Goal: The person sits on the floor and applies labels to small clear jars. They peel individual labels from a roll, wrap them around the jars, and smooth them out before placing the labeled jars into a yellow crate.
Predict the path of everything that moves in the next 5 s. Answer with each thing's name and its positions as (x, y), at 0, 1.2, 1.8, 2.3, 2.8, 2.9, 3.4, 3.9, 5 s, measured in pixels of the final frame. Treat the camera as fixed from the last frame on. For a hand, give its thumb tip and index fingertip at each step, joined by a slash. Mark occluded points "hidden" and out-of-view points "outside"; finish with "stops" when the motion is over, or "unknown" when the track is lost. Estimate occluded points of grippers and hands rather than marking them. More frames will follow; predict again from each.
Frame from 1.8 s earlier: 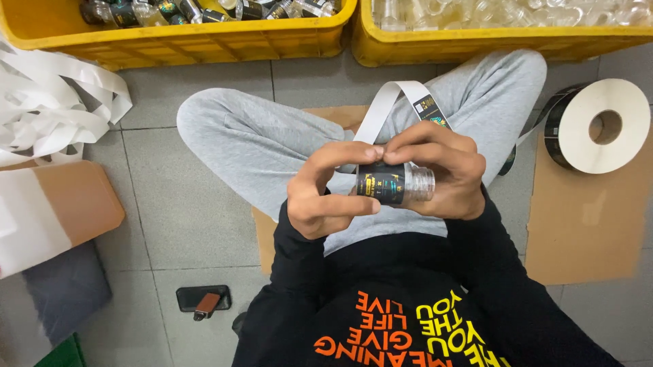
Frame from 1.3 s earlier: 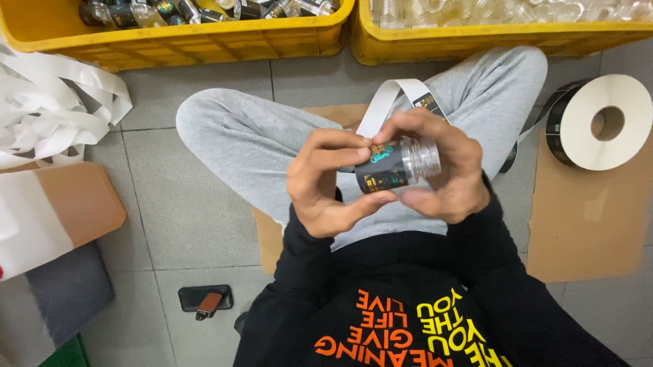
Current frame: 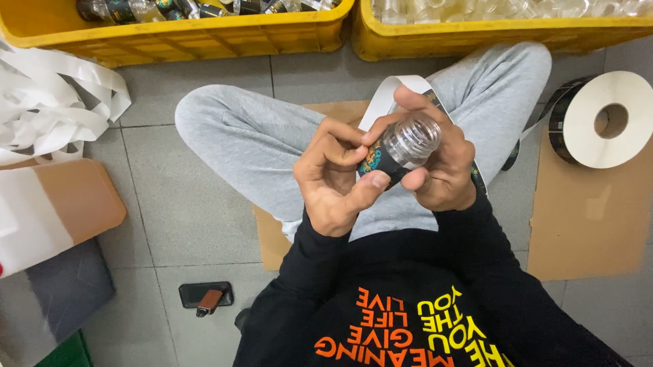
clear jar with black label: (400, 149) (397, 148) (399, 139) (394, 139) (394, 139) (393, 139) (389, 141) (386, 141) (402, 132)
left hand: (380, 180)/(354, 171) (382, 180)/(354, 171) (376, 175)/(359, 156) (373, 175)/(357, 151) (372, 171)/(355, 152) (372, 172)/(355, 152) (372, 169)/(355, 151) (370, 168)/(352, 149) (378, 170)/(363, 150)
right hand: (409, 185)/(403, 96) (412, 179)/(389, 98) (410, 171)/(390, 95) (401, 175)/(389, 94) (397, 175)/(389, 96) (397, 175)/(388, 96) (385, 181)/(385, 102) (378, 179)/(381, 102) (415, 142)/(409, 89)

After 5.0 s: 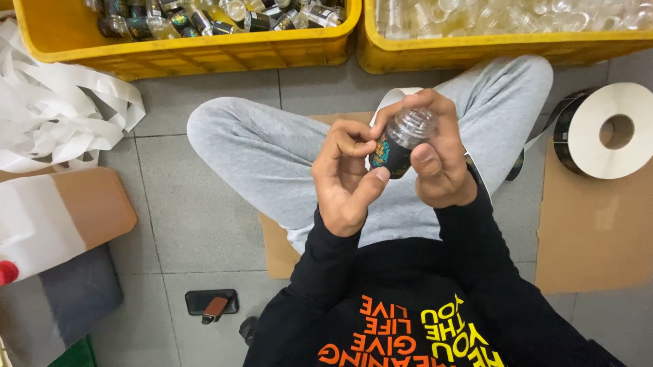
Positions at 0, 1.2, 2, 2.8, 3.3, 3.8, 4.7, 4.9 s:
clear jar with black label: (402, 141) (397, 148) (396, 144) (397, 146) (388, 135) (301, 41) hidden hidden
black printed label: hidden hidden hidden hidden hidden hidden (416, 123) (404, 129)
label strip with white backing: (400, 94) (400, 94) (400, 94) (400, 94) (400, 94) (420, 103) (394, 102) (383, 112)
left hand: (379, 177)/(365, 158) (385, 170)/(366, 164) (376, 174)/(364, 170) (382, 169)/(366, 170) (380, 169)/(361, 138) (272, 63)/(287, 39) (391, 129)/(377, 89) (390, 131)/(381, 95)
right hand: (414, 150)/(408, 101) (388, 169)/(395, 112) (394, 183)/(416, 81) (386, 169)/(393, 97) (438, 145)/(400, 82) (444, 129)/(431, 103) (404, 136)/(412, 98) (392, 141)/(398, 99)

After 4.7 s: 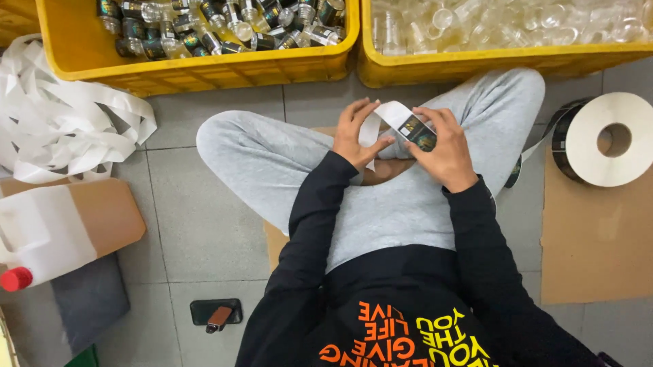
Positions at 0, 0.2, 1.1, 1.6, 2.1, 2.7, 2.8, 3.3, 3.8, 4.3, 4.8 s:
small clear jar: hidden hidden hidden (447, 9) (486, 120) (457, 130) (444, 135) (424, 134) hidden hidden hidden
black printed label: (417, 134) (405, 139) (401, 160) (402, 159) (403, 159) (402, 159) (403, 159) (401, 158) (395, 152) (396, 152) (397, 158)
label strip with white backing: (395, 114) (384, 123) (422, 177) (422, 177) (426, 177) (424, 177) (425, 177) (423, 177) (412, 175) stops
left hand: (394, 139)/(379, 102) (392, 142)/(382, 107) (369, 145)/(378, 127) (370, 144)/(378, 126) (377, 142)/(383, 128) (377, 141)/(382, 130) (378, 141)/(382, 130) (380, 138)/(383, 129) (382, 141)/(380, 136) (383, 143)/(382, 139) (385, 145)/(384, 144)
right hand: (406, 146)/(413, 110) (394, 151)/(398, 111) (428, 32)/(443, 6) (435, 12)/(455, 9) (491, 120)/(496, 107) (448, 123)/(462, 120) (442, 126)/(456, 128) (413, 137)/(416, 123) (380, 147)/(383, 135) (380, 147)/(385, 136) (382, 150)/(389, 141)

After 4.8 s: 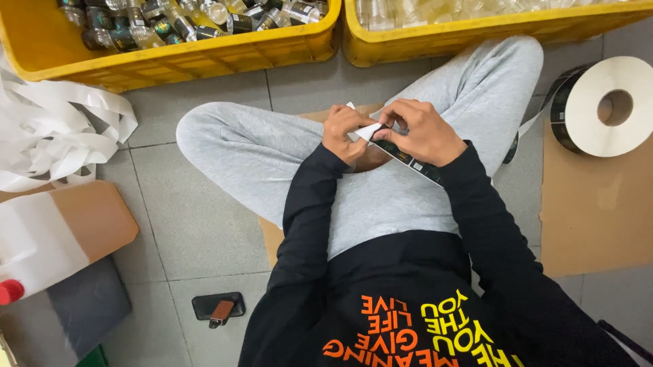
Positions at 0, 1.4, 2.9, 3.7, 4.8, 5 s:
small clear jar: hidden hidden (372, 145) hidden (382, 121) (400, 95)
black printed label: (391, 141) (458, 94) (415, 103) (375, 123) (321, 140) (321, 139)
label strip with white backing: (410, 159) (424, 121) (410, 227) (451, 204) stops
left hand: (378, 127)/(376, 126) (369, 131)/(372, 123) (398, 207)/(397, 183) (391, 131)/(378, 112) (325, 162)/(304, 124) (321, 162)/(305, 125)
right hand: (374, 133)/(381, 122) (458, 97)/(491, 87) (441, 96)/(458, 91) (405, 120)/(417, 111) (382, 142)/(371, 99) (393, 125)/(399, 64)

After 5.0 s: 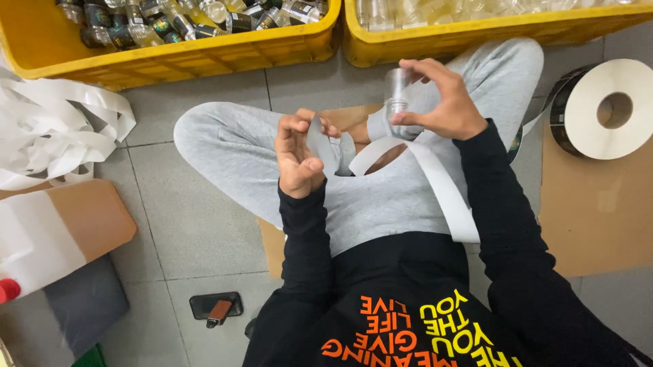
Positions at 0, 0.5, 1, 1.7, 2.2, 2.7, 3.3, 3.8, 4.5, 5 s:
small clear jar: (399, 98) (400, 115) (387, 126) (393, 144) (401, 158) (396, 161) (405, 151) (396, 152) (404, 161) (405, 172)
black printed label: (320, 143) (346, 149) (352, 163) (350, 181) hidden hidden hidden hidden (345, 180) (364, 173)
left hand: (320, 165)/(304, 129) (358, 173)/(338, 135) (360, 194)/(340, 152) (355, 219)/(333, 176) (354, 222)/(333, 181) (355, 222)/(335, 184) (353, 223)/(336, 184) (355, 223)/(342, 182) (367, 207)/(346, 183) (378, 196)/(376, 180)
right hand: (393, 128)/(398, 67) (401, 148)/(401, 81) (386, 161)/(388, 91) (387, 178)/(414, 100) (399, 204)/(420, 116) (399, 214)/(400, 120) (407, 224)/(403, 109) (394, 209)/(396, 107) (398, 200)/(398, 127) (399, 205)/(397, 142)

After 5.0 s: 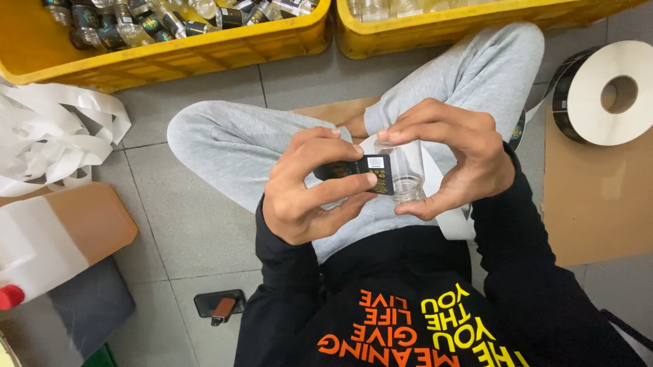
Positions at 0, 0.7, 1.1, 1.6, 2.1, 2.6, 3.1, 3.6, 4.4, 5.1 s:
left hand: (374, 196)/(370, 180) (376, 197)/(377, 184) (375, 198)/(374, 185) (376, 198)/(375, 185) (374, 199)/(371, 187) (376, 196)/(373, 185) (375, 193)/(375, 182) (374, 194)/(376, 181) (406, 194)/(397, 146) (400, 184)/(395, 147)
right hand: (396, 205)/(392, 140) (396, 209)/(400, 153) (397, 209)/(398, 153) (397, 208)/(401, 152) (397, 204)/(401, 150) (396, 207)/(400, 156) (395, 210)/(402, 156) (397, 217)/(395, 176) (399, 212)/(421, 129) (402, 212)/(422, 120)

